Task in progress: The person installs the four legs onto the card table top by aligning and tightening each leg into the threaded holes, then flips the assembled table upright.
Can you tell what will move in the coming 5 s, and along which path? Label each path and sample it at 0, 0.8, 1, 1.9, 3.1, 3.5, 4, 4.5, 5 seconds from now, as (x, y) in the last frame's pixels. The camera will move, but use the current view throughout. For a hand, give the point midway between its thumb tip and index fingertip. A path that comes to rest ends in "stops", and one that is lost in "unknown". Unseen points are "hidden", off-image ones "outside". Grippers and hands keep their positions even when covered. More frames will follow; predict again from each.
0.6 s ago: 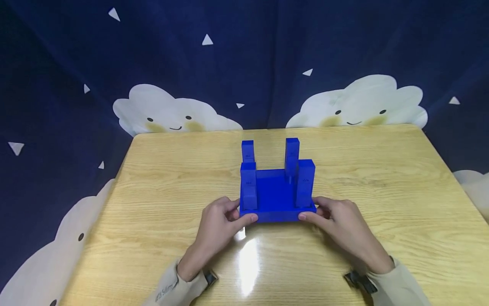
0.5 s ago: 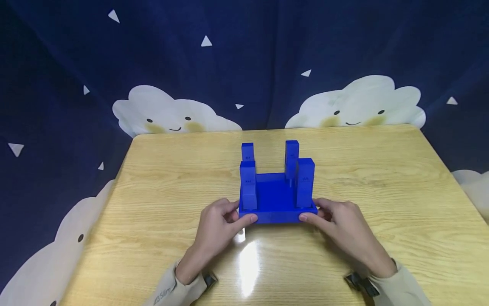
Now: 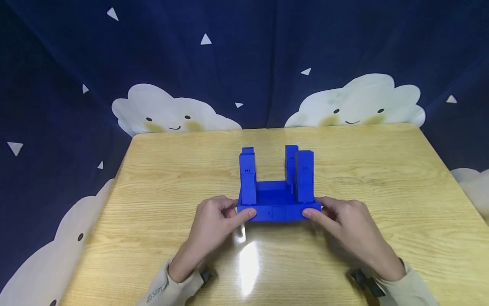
small blue four-legged table: (277, 196) (278, 183) (277, 186) (275, 181) (277, 180) (278, 175) (279, 173) (278, 159) (277, 152)
left hand: (249, 216) (242, 191) (241, 192) (241, 180) (249, 192) (248, 187) (248, 178) (250, 164) (249, 156)
right hand: (310, 212) (316, 195) (316, 195) (310, 170) (304, 193) (313, 190) (312, 182) (309, 166) (307, 157)

